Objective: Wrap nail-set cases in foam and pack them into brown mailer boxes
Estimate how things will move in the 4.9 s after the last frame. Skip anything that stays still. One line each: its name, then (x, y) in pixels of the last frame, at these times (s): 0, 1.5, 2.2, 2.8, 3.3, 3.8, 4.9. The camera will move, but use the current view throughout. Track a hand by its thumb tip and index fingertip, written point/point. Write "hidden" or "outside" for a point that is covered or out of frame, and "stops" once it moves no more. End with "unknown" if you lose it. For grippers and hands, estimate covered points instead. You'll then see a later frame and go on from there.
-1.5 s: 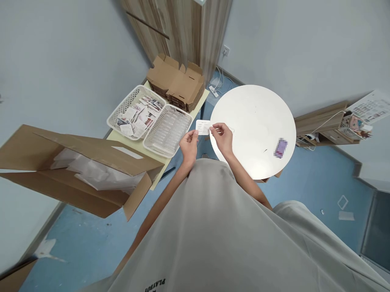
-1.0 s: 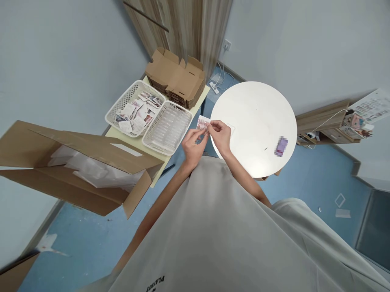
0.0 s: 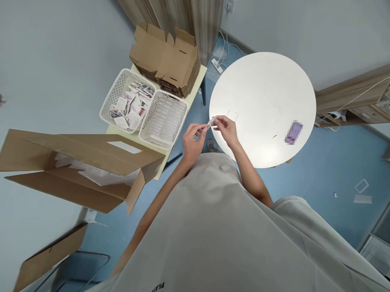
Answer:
card of pink press-on nails: (210, 123) (226, 128) (225, 128) (227, 128) (227, 129) (226, 128) (224, 117)
clear plastic hinged case: (231, 120) (228, 124) (227, 124) (227, 127) (228, 128) (227, 127) (224, 117)
left hand: (207, 128)/(208, 126) (220, 128)/(221, 121) (227, 122)/(223, 115) (226, 115)/(225, 120) (227, 123)/(223, 120) (228, 130)/(221, 119) (205, 128)/(194, 116)
right hand: (213, 117)/(212, 119) (231, 132)/(229, 131) (229, 125)/(230, 124) (233, 125)/(230, 125) (234, 125)/(230, 127) (227, 131)/(229, 124) (228, 120)/(231, 116)

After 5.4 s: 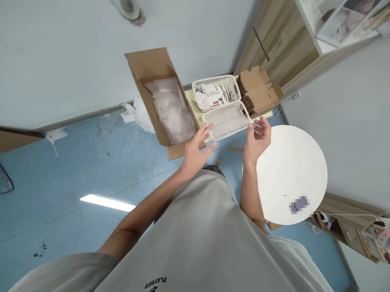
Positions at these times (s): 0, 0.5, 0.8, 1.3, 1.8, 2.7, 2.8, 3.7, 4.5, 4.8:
white foam sheet: hidden (166, 104) (162, 105) (222, 121) (294, 156) (294, 176) (293, 174) (281, 176) (284, 173) (281, 178)
left hand: (216, 142)/(205, 119) (181, 141)/(159, 121) (180, 141)/(166, 123) (215, 137)/(216, 119) (292, 160)/(282, 159) (297, 166)/(290, 166) (294, 164)/(289, 163) (271, 187)/(270, 183) (273, 184)/(272, 185) (274, 179)/(270, 178)
right hand: (252, 126)/(259, 115) (158, 120)/(164, 121) (162, 108)/(169, 113) (262, 160)/(259, 163) (292, 195)/(283, 198) (296, 194)/(288, 196) (291, 194)/(286, 193) (275, 188)/(273, 187) (274, 181)/(269, 181) (281, 185)/(272, 185)

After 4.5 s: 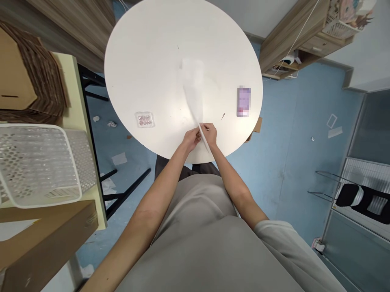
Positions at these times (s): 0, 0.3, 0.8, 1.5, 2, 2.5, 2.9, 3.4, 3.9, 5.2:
card of pink press-on nails: (145, 120) (145, 120) (145, 120) (145, 120) (145, 120) (145, 120) (145, 120) (145, 120) (173, 130) hidden
clear plastic hinged case: (145, 119) (145, 119) (145, 119) (145, 119) (145, 119) (145, 120) (145, 120) (145, 120) (174, 130) hidden
white foam sheet: (196, 101) (201, 111) (198, 109) (197, 113) (195, 110) (190, 106) (189, 106) (190, 107) (191, 107) (193, 109)
left hand: (202, 127)/(202, 129) (194, 124)/(192, 127) (186, 134)/(183, 126) (186, 137)/(188, 123) (196, 113)/(188, 96) (195, 96)/(185, 66) (197, 100)/(184, 69) (162, 134)/(146, 110) (176, 139)/(170, 122) unknown
right hand: (200, 123)/(199, 126) (208, 119)/(205, 126) (214, 125)/(213, 132) (214, 128)/(214, 134) (212, 125)/(213, 131) (210, 126)/(210, 131) (210, 126)/(211, 130) (211, 126)/(212, 130) (210, 127)/(213, 129) (187, 148)/(187, 149)

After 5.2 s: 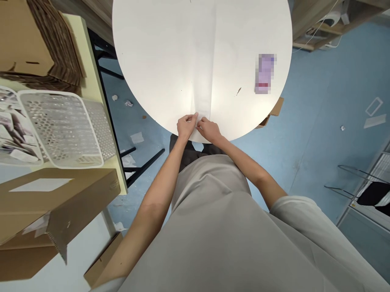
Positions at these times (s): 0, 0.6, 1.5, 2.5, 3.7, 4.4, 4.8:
white foam sheet: (204, 81) (205, 79) (203, 81) (201, 77) (200, 71) (197, 70) (195, 69)
right hand: (197, 126)/(197, 127) (206, 118)/(209, 119) (204, 116)/(209, 120) (206, 110)/(206, 110) (202, 111)/(198, 104) (202, 110)/(198, 108) (202, 113)/(198, 104)

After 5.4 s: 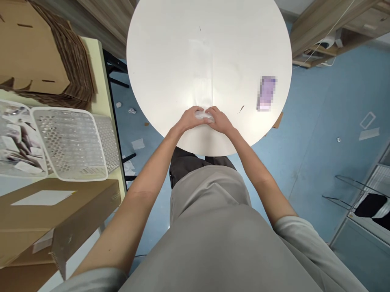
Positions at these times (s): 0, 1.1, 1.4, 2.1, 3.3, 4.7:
white foam sheet: (203, 91) (199, 89) (201, 97) (201, 106) (202, 118) (205, 112)
left hand: (210, 122)/(205, 111) (206, 116)/(205, 95) (201, 126)/(204, 109) (197, 120)/(195, 124) (201, 131)/(200, 124) (194, 116)/(195, 116)
right hand: (203, 118)/(204, 113) (202, 109)/(200, 95) (206, 124)/(203, 111) (205, 116)/(208, 112) (205, 131)/(205, 124) (208, 119)/(211, 102)

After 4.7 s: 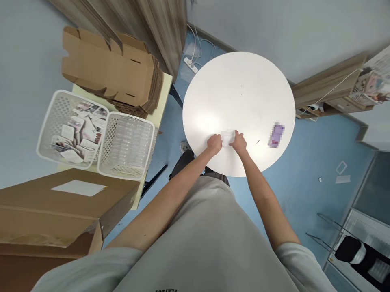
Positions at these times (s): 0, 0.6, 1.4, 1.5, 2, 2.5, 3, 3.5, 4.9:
white foam sheet: (227, 138) (226, 133) (227, 142) (227, 142) (227, 142) (227, 142) (224, 135) (208, 116) (212, 114)
flat brown mailer box: (110, 69) (110, 69) (117, 74) (117, 73) (107, 67) (181, 59) (221, 79) (193, 25) (233, 129)
left hand: (223, 140)/(222, 140) (153, 97)/(141, 94) (143, 99)/(144, 102) (144, 99)/(144, 101) (130, 87)/(133, 90) (176, 91)/(179, 84) (217, 108)/(217, 102) (200, 121)/(195, 105) unknown
right hand: (231, 144)/(235, 132) (207, 128)/(209, 114) (154, 110)/(148, 102) (154, 109)/(150, 104) (149, 111)/(147, 107) (202, 133)/(204, 118) (227, 144)/(220, 136) (208, 120)/(207, 116) (242, 136)/(244, 130)

